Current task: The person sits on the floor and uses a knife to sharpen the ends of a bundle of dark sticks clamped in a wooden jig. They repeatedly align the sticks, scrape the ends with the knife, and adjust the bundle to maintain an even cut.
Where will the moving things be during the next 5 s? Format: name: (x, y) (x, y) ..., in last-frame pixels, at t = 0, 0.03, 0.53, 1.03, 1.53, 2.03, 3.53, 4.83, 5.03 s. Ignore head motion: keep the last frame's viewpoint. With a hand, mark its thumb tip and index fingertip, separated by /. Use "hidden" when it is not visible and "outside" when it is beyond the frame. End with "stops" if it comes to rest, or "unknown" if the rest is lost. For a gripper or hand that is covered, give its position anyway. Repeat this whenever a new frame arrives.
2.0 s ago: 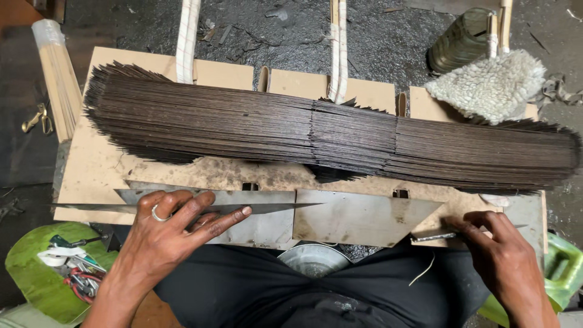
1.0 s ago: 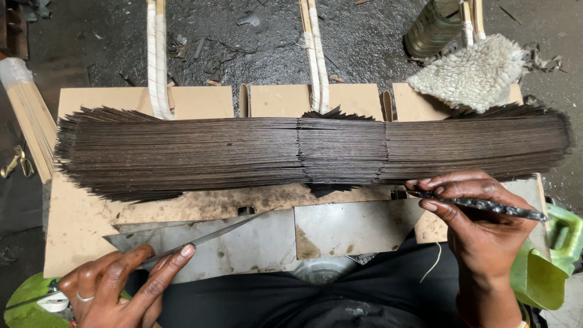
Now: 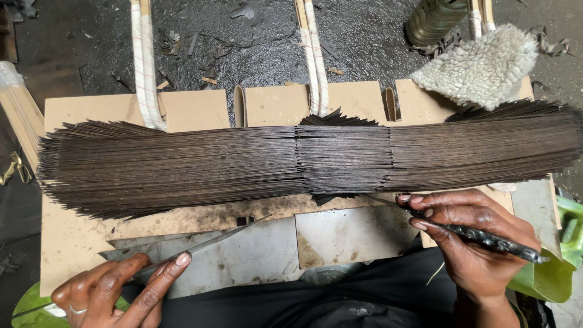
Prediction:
knife with black taped handle: (446, 228) (446, 228) (449, 209) (390, 254) (371, 253) (381, 256) (335, 224) stops
thin trapezoid metal sheet: (164, 262) (164, 262) (174, 257) (199, 230) (197, 208) (200, 210) (203, 196) (200, 193) (198, 193)
left hand: (158, 280)/(177, 263) (158, 279)/(177, 263) (169, 277)/(187, 259) (225, 244)/(248, 226) (260, 212)/(300, 203) (267, 210)/(313, 206) (80, 206)/(63, 213) (112, 206)/(99, 211) (115, 209)/(102, 214)
right hand: (419, 216)/(430, 210) (418, 216)/(430, 210) (419, 204)/(424, 200) (391, 264)/(388, 249) (379, 265)/(377, 251) (373, 260)/(379, 251) (292, 190)/(279, 178) (262, 193)/(252, 183) (260, 193)/(249, 181)

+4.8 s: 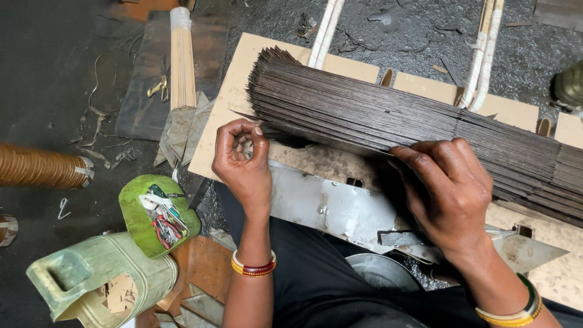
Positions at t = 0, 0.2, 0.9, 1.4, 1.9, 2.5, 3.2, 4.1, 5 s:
left hand: (259, 129)/(252, 128) (259, 133)/(252, 132) (262, 137)/(254, 139) (261, 121)/(252, 126) (283, 135)/(285, 134) (285, 135)/(291, 141) (298, 139)/(299, 143) (308, 137)/(311, 140) (385, 275)/(402, 204)
right hand: (395, 164)/(397, 149) (393, 164)/(395, 147) (389, 166)/(385, 152) (379, 166)/(377, 153) (372, 170)/(376, 155) (375, 167)/(379, 168) (378, 165)/(385, 180) (460, 198)/(469, 186) (431, 257)/(435, 224)

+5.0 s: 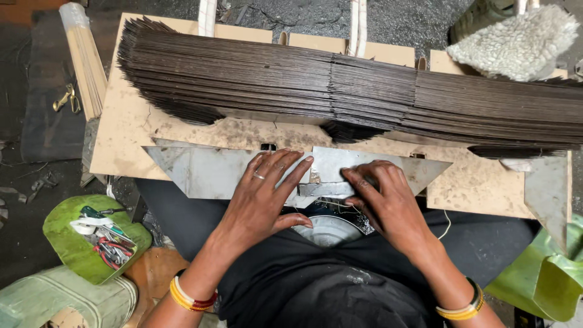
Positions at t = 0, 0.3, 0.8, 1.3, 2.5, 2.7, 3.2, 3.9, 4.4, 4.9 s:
knife with black taped handle: (342, 190) (369, 191) (481, 184) stops
thin trapezoid metal sheet: (378, 170) (378, 170) (354, 181) (333, 189) (384, 48) (365, 32) (324, 8) outside (132, 3) (184, 86)
left hand: (311, 228)/(308, 157) (338, 221)/(335, 146) (324, 216)/(329, 157) (317, 238)/(327, 235) (260, 144)/(262, 112) (246, 138)/(240, 107) (191, 127)/(189, 100) (179, 123)/(184, 98) (183, 123)/(188, 99) (144, 114)/(135, 103)
right hand: (348, 202)/(344, 170) (388, 208)/(376, 185) (472, 192)/(482, 179) (380, 220)/(356, 200) (381, 86)/(383, 71) (363, 78)/(366, 65) (321, 67)/(330, 56) (210, 51)/(224, 39) (200, 60)/(205, 40) (255, 91)/(230, 73)

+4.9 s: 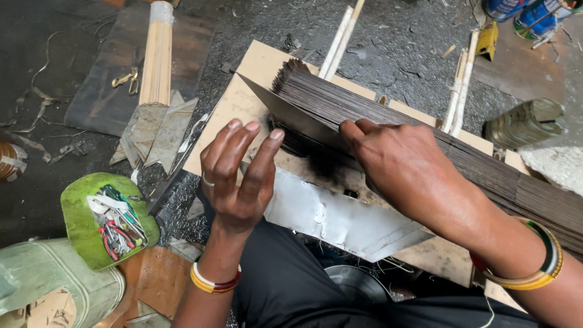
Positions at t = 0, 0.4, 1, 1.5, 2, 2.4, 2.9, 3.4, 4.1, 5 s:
thin trapezoid metal sheet: (314, 129) (344, 150) (337, 159) (337, 162) (329, 165) (326, 165) hidden hidden hidden hidden
thin trapezoid metal sheet: (328, 214) (328, 214) (328, 214) (328, 214) (328, 214) (328, 214) (328, 214) (332, 217) (323, 213) (360, 227)
left hand: (269, 142)/(280, 135) (313, 144)/(325, 133) (293, 142)/(301, 135) (290, 149)/(302, 141) (283, 149)/(289, 146) (281, 152)/(291, 148) (284, 154)/(301, 144) (297, 166)/(313, 138) (302, 170)/(320, 139) (326, 247)/(357, 196)
right hand: (373, 152)/(356, 130) (397, 176)/(385, 160) (381, 194)/(380, 168) (376, 197)/(378, 174) (361, 208)/(366, 182) (362, 210)/(363, 186) (361, 253)/(358, 225) (349, 249)/(362, 216) (340, 249)/(350, 207) (354, 259)/(381, 214)

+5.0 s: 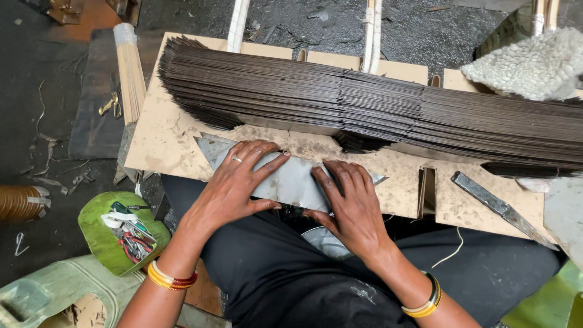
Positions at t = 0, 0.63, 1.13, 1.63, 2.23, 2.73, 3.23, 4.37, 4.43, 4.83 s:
knife with black taped handle: (503, 210) (503, 210) (503, 210) (503, 210) (496, 200) (506, 231) (525, 211) (548, 225) (553, 228) (496, 203)
thin trapezoid metal sheet: (291, 180) (291, 181) (295, 183) (293, 184) (305, 185) (237, 160) (154, 209) (175, 214) (175, 214) (181, 182)
left hand: (277, 208)/(290, 153) (274, 214)/(293, 164) (271, 210)/(299, 168) (284, 203)/(321, 172) (293, 190)/(323, 170) (198, 190)/(189, 179) (170, 207)/(160, 204) (180, 214)/(164, 212) (181, 215)/(165, 213) (190, 201)/(167, 192)
right hand: (305, 214)/(315, 164) (375, 198)/(385, 173) (375, 198)/(374, 177) (402, 211)/(399, 192) (485, 205)/(499, 180) (504, 231)/(504, 216) (556, 207)/(575, 204) (527, 291)/(541, 237) (513, 311)/(542, 236) (513, 205)/(537, 195)

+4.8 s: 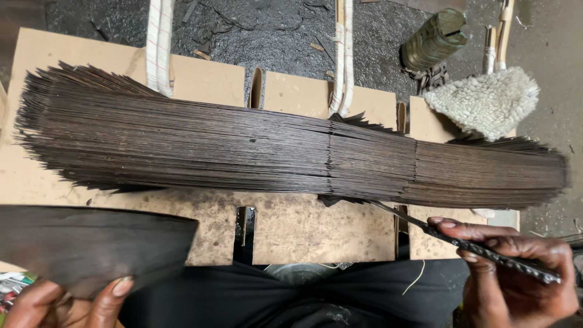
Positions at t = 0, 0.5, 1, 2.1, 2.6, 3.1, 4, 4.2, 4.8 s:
knife with black taped handle: (465, 244) (436, 241) (432, 240) outside outside outside (574, 268) (553, 276) (527, 246)
thin trapezoid metal sheet: (91, 246) (570, 208) (540, 219) (457, 207) (464, 210) (470, 213) (471, 207) (475, 208) (483, 209)
left hand: (112, 276)/(70, 272) (411, 210)/(416, 191) (415, 206)/(429, 196) (415, 203)/(434, 197) (425, 202)/(436, 199) (429, 206)/(454, 199) (460, 210)/(467, 209) (459, 209)/(468, 205) (475, 205)/(474, 205)
right hand: (480, 248)/(504, 242) (446, 242)/(463, 247) (433, 239)/(449, 241) outside outside outside (579, 262)/outside (569, 271)/outside (531, 267)/(548, 259)

